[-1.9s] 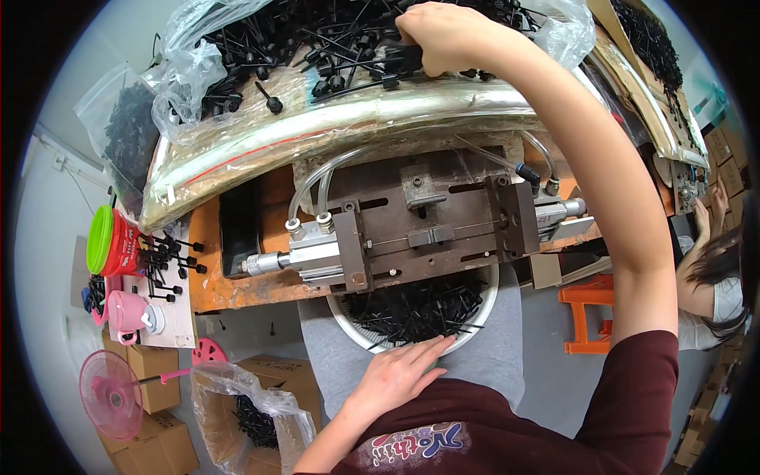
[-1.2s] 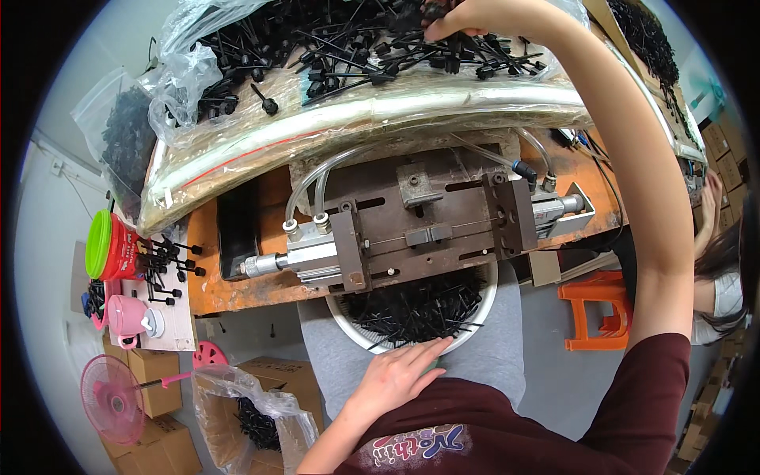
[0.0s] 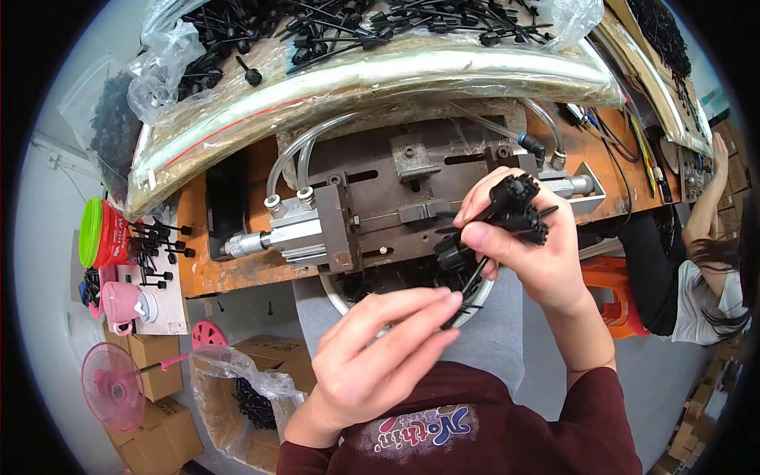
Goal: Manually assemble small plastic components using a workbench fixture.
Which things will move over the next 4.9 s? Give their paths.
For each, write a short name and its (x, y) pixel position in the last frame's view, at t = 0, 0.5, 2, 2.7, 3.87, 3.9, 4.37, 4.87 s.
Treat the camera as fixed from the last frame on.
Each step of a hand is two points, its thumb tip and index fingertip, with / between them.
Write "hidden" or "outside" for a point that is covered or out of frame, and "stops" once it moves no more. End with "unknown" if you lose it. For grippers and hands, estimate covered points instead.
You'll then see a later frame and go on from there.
bunch of black plastic pins: (496, 220) (565, 213) (530, 252) (492, 268) (526, 249) (531, 242) (543, 252) (501, 256)
black plastic pin with cap: (468, 292) (425, 213) hidden hidden hidden hidden hidden hidden
black plastic pin with cap: hidden hidden (423, 207) (427, 222) hidden hidden hidden hidden
black plastic pin with cap: hidden hidden hidden hidden (492, 297) (484, 303) (424, 210) (427, 226)
left hand: (445, 332)/(451, 298) (435, 281)/(435, 259) (435, 273)/(433, 252) (460, 322)/(468, 296) (464, 351)/(471, 323) (463, 355)/(468, 327) (435, 277)/(433, 256) (470, 316)/(468, 280)
right hand: (464, 228)/(469, 211) (542, 209)/(563, 188) (511, 255)/(514, 233) (485, 284)/(486, 261) (519, 251)/(514, 240) (529, 240)/(523, 228) (516, 254)/(532, 238) (488, 280)/(487, 257)

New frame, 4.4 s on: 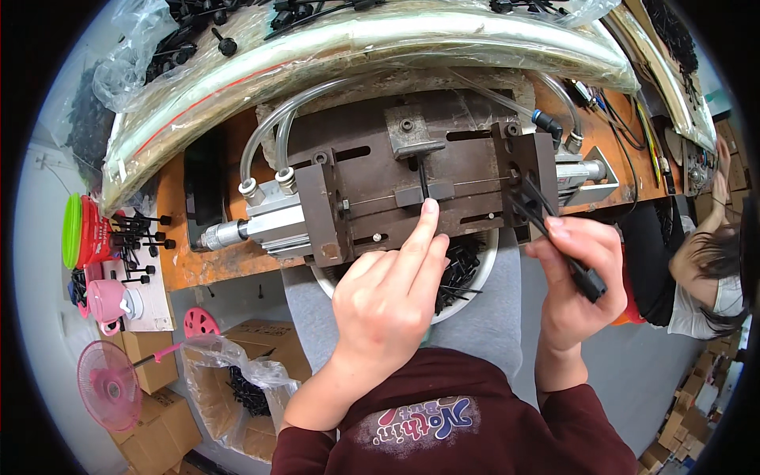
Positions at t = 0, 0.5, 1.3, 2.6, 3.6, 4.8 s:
bunch of black plastic pins: (560, 246) (513, 247) (555, 261) (527, 259) hidden hidden
black plastic pin with cap: (425, 192) (429, 211) hidden hidden hidden hidden
black plastic pin with cap: hidden hidden hidden (492, 290) (423, 188) hidden
black plastic pin with cap: hidden hidden hidden hidden (546, 256) (425, 187)
left hand: (436, 266)/(434, 244) (476, 313)/(476, 276) (432, 269)/(434, 247) (466, 353)/(474, 332) (433, 259)/(431, 238) (448, 360)/(439, 333)
right hand: (529, 246)/(551, 230) (496, 273)/(497, 249) (526, 262)/(550, 235) (503, 246)/(491, 248) (606, 308)/(539, 223) (443, 265)/(441, 251)

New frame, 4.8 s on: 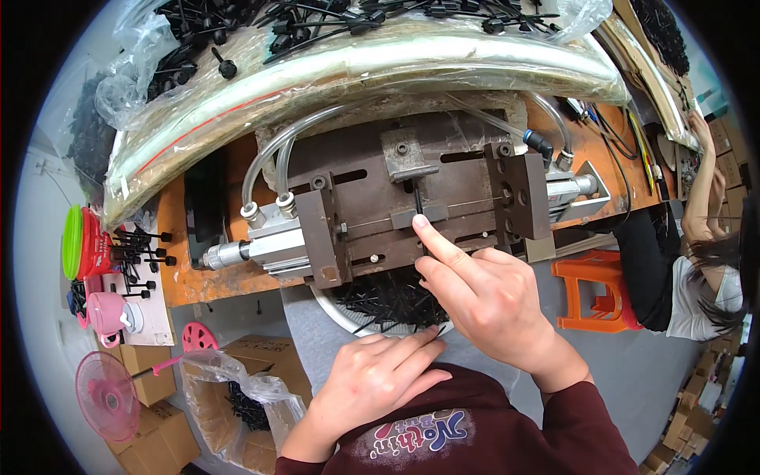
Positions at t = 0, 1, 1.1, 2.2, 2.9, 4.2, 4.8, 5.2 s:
left hand: (445, 373)/(436, 347) (372, 342)/(371, 338) (373, 341)/(372, 337) (425, 359)/(429, 346) (417, 358)/(427, 345) (432, 366)/(443, 346) (422, 433)/(437, 354) (391, 302)/(353, 261)
right hand: (438, 282)/(436, 269) (453, 351)/(453, 347) (451, 357)/(450, 352) (487, 19)/(487, 10) (597, 14)/(596, 9) (370, 27)/outside outside outside

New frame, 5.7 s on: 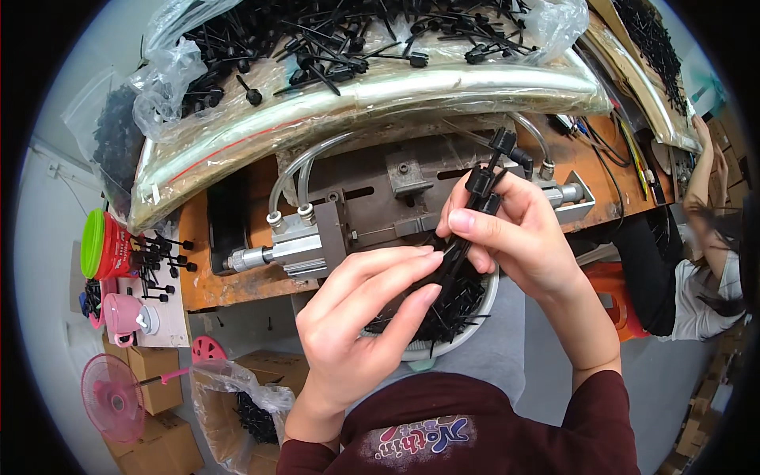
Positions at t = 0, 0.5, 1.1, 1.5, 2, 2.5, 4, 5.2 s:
bunch of black plastic pins: (473, 211) (493, 214) (460, 194) (484, 207) (455, 210) (457, 219) (433, 240) (449, 236)
left hand: (430, 293)/(433, 253) (459, 319)/(423, 233) (426, 250)/(438, 201) (452, 259)/(458, 219) (416, 258)/(431, 221) (412, 258)/(430, 220) (404, 276)/(409, 250) (405, 271)/(416, 244)
right hand: (457, 216)/(448, 207) (460, 245)/(457, 229) (439, 214)/(441, 207) (454, 226)/(452, 208) (439, 240)/(441, 173) (458, 241)/(445, 222) (448, 287)/(442, 257) (456, 253)/(450, 237)

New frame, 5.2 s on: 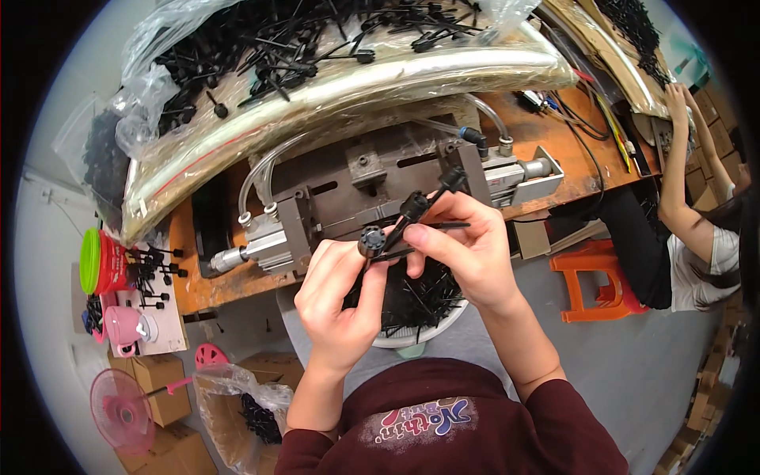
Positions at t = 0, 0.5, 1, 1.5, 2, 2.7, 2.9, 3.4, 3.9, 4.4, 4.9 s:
bunch of black plastic pins: (406, 218) (260, 94) hidden hidden hidden hidden hidden hidden hidden hidden hidden
bunch of black plastic pins: hidden hidden hidden hidden hidden (330, 39) (354, 61) (457, 184) (436, 237) (480, 174) (490, 207)
black plastic pin with cap: (433, 232) (444, 261) (450, 256) (365, 252) (371, 216) (381, 204) (370, 205) (388, 199) hidden hidden hidden
black plastic pin with cap: hidden hidden hidden hidden hidden hidden hidden hidden (379, 294) (408, 284) (383, 208)
left hand: (368, 256)/(376, 229) (264, 133)/(257, 101) (315, 121)/(313, 83) (389, 307)/(386, 280) (404, 274)/(397, 256) (405, 268)/(400, 248) (397, 268)/(392, 251) (377, 277)/(323, 204) (383, 333)/(373, 281) (410, 352)/(399, 311) (399, 268)/(394, 250)
right hand: (412, 234)/(406, 219) (447, 265)/(443, 246) (447, 269)/(455, 265) (378, 186)/(390, 149) (289, 84)/(303, 57) (311, 23)/(316, 15) outside (454, 189)/(431, 179) (451, 208)/(431, 208) (491, 160)/(470, 157) (511, 186)/(489, 184)

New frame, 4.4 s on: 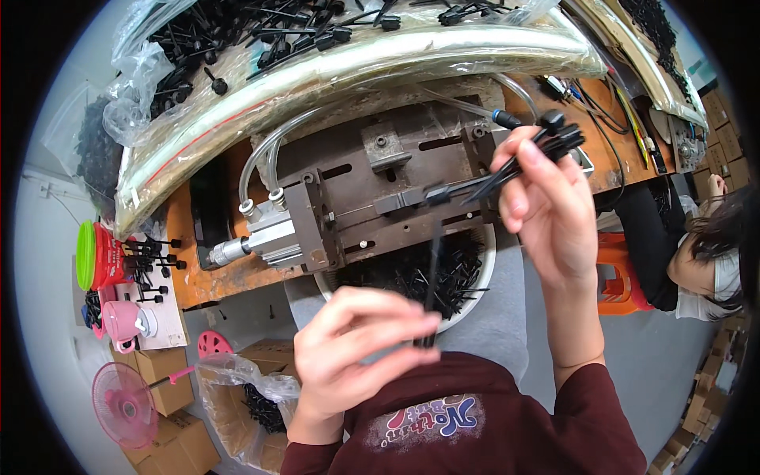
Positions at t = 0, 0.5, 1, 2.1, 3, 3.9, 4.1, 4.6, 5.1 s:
bunch of black plastic pins: (520, 164) (527, 201) (519, 224) (571, 210) (499, 277) (527, 278) (533, 277) (533, 270) (479, 262)
black plastic pin with cap: (432, 283) (401, 195) (403, 192) hidden hidden hidden hidden hidden hidden
black plastic pin with cap: hidden hidden hidden (456, 310) (353, 283) (392, 217) (401, 201) (400, 196) (408, 220)
left hand: (432, 357)/(423, 314) (417, 262)/(413, 242) (411, 264)/(413, 239) (438, 366)/(430, 339) (342, 326)/(356, 300) (397, 291)/(397, 262) (410, 268)/(409, 243) (420, 259)/(416, 239) (458, 335)/(454, 296)
right hand: (533, 148)/(509, 143) (552, 179)/(527, 175) (538, 199)/(518, 205) (580, 198)/(563, 197) (500, 285)/(477, 284) (494, 285)/(485, 269) (499, 286)/(501, 270) (495, 273)/(513, 255) (466, 280)/(465, 261)

